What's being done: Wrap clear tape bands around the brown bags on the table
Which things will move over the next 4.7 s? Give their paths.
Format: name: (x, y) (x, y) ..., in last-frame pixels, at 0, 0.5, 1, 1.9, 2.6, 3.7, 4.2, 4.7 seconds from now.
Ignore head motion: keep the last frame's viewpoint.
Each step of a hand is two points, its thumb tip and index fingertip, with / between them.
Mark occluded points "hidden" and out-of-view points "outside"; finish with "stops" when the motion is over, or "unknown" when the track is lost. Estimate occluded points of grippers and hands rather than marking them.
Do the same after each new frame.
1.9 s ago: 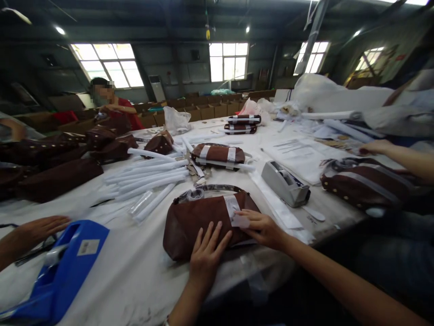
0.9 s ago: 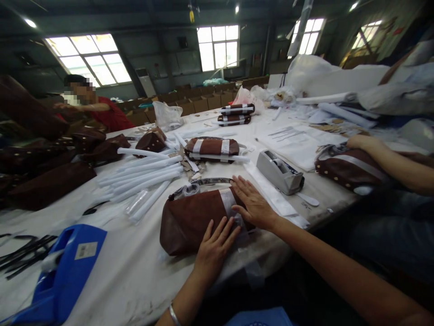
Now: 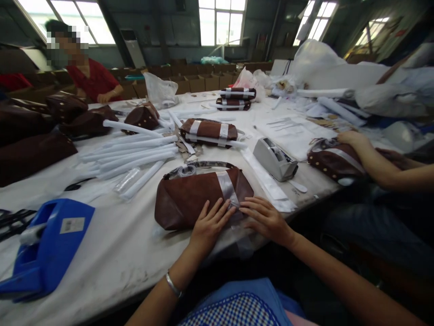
right hand: (246, 223)/(240, 209) (243, 216)/(233, 216) (245, 224)/(235, 225) (237, 208)/(232, 198) (252, 239)/(241, 237) (240, 201)/(230, 199) (230, 196)/(231, 196) (230, 190)/(233, 190)

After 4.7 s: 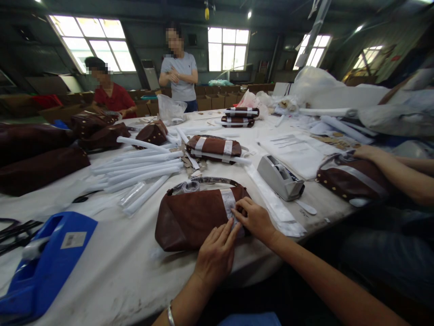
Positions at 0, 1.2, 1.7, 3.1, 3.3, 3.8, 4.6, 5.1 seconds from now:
brown leather handbag: (202, 216) (201, 218) (201, 217) (201, 216) (201, 216) (202, 216) (206, 215) (198, 203)
translucent white wrapping strip: (229, 205) (232, 209) (232, 208) (231, 212) (231, 211) (234, 219) (231, 211) (214, 189)
piece of clear tape: hidden hidden (300, 191) (231, 207) (231, 208) (232, 212) (232, 215) (217, 192)
left hand: (231, 243)/(241, 224) (233, 241)/(240, 222) (233, 241)/(240, 221) (230, 244)/(237, 222) (230, 245)/(237, 223) (233, 248)/(239, 227) (173, 252)/(189, 232) (183, 245)/(179, 225)
right hand: (233, 209)/(236, 210) (303, 168)/(302, 169) (302, 191)/(301, 194) (225, 210)/(230, 203) (228, 199)/(235, 188) (211, 209)/(208, 192) (226, 235)/(226, 252) (213, 230)/(210, 222)

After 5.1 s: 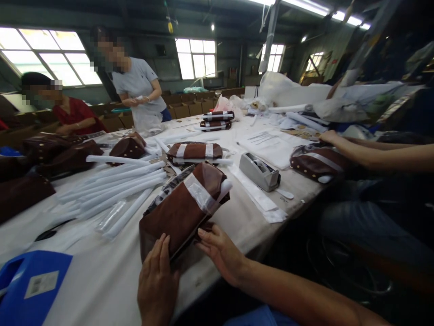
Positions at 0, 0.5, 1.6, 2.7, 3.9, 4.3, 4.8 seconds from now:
brown leather handbag: (184, 210) (185, 213) (155, 203) (214, 219) (217, 223) (224, 216) (226, 217)
translucent white wrapping strip: (199, 193) (205, 193) (161, 183) (242, 216) (252, 217) (245, 206) (247, 206)
translucent white wrapping strip: hidden (249, 186) (233, 216) (230, 274) (209, 185) (217, 225) (218, 227)
left hand: (175, 256)/(167, 236) (168, 257)/(171, 235) (147, 242)/(124, 233) (191, 259)/(205, 243) (208, 262)/(219, 245) (205, 259)/(212, 246) (208, 256)/(216, 240)
right hand: (201, 232)/(199, 226) (254, 197)/(248, 191) (220, 217)/(223, 199) (208, 192)/(208, 196) (198, 200)/(194, 181) (219, 238)/(204, 235) (237, 287)/(226, 274)

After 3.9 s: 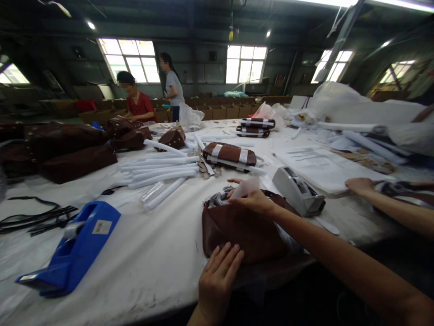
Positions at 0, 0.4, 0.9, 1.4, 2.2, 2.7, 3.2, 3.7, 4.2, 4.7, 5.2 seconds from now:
brown leather handbag: (245, 230) (253, 225) (254, 227) (254, 232) (254, 231) (249, 231) (252, 225) (255, 222) (255, 225) (249, 229) (251, 229)
translucent white wrapping strip: (288, 237) (280, 223) (282, 223) (288, 235) (284, 230) (287, 238) (282, 219) (285, 216) (283, 223) (287, 236) (287, 238)
translucent white wrapping strip: (244, 189) (243, 231) (241, 234) (241, 235) (244, 233) (235, 231) (231, 225) (228, 222) (232, 226) stops
left hand: (231, 265)/(244, 253) (226, 261)/(235, 250) (230, 259)/(240, 247) (232, 263)/(243, 251) (234, 262)/(244, 252) (235, 265)/(248, 254) (230, 255)/(242, 241) (229, 251)/(241, 236) (230, 258)/(243, 249) stops
right hand: (231, 201)/(228, 182) (246, 245)/(232, 237) (260, 305)/(249, 286) (241, 203)/(240, 202) (230, 203)/(239, 210) (220, 210)/(218, 211) (286, 286)/(281, 275) (254, 298)/(255, 302) (258, 271)/(252, 270) (224, 205)/(229, 209) (226, 203)/(232, 208)

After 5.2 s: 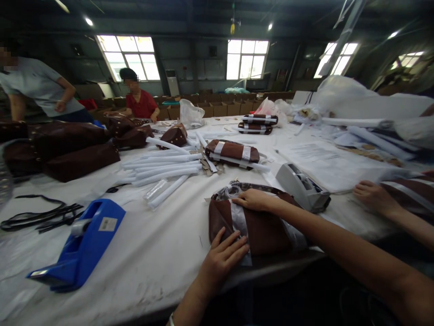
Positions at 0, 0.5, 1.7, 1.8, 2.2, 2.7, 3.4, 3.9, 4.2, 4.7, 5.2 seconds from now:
brown leather handbag: (256, 226) (258, 225) (264, 223) (263, 222) (264, 223) (262, 223) (262, 225) (262, 226) (261, 222) (259, 222) (259, 225)
translucent white wrapping strip: (294, 235) (280, 207) (293, 222) (292, 223) (292, 222) (290, 222) (289, 222) (291, 224) (290, 222) (288, 220) (284, 216)
translucent white wrapping strip: (239, 224) (239, 230) (241, 225) (241, 226) (240, 222) (239, 222) (239, 227) (241, 229) (244, 233) (240, 230) (238, 226)
left hand: (239, 256)/(250, 248) (240, 258)/(251, 249) (237, 256)/(249, 245) (237, 257)/(250, 246) (239, 258)/(250, 247) (245, 267)/(248, 250) (239, 259)/(247, 254) (241, 259)/(247, 253) (243, 260)/(249, 257) (236, 262)/(244, 256) (238, 261)/(250, 247)
right hand: (231, 200)/(237, 205) (218, 208)/(221, 207) (266, 266)/(258, 268) (267, 269)/(258, 271) (252, 261)/(251, 252) (252, 254)/(246, 254) (260, 305)/(251, 304) (276, 315)/(262, 314) (268, 267)/(258, 262) (251, 236)/(242, 234) (235, 222)/(241, 216)

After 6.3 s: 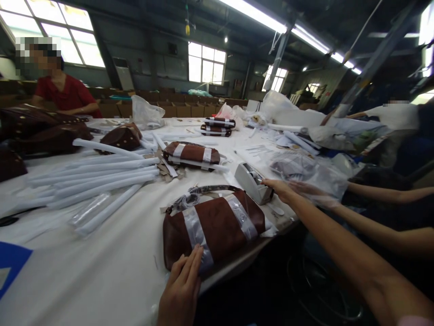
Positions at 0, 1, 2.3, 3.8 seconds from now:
translucent white wrapping strip: (241, 216) (241, 216) (241, 230) (243, 218)
piece of clear tape: (260, 182) (278, 194) (197, 235) (195, 242)
left hand: (192, 271)/(205, 249) (192, 272)/(203, 249) (193, 272)/(203, 250) (177, 231)/(174, 212)
right hand: (261, 179)/(262, 184) (281, 197)/(280, 197) (191, 233)/(196, 220) (257, 202)/(249, 206)

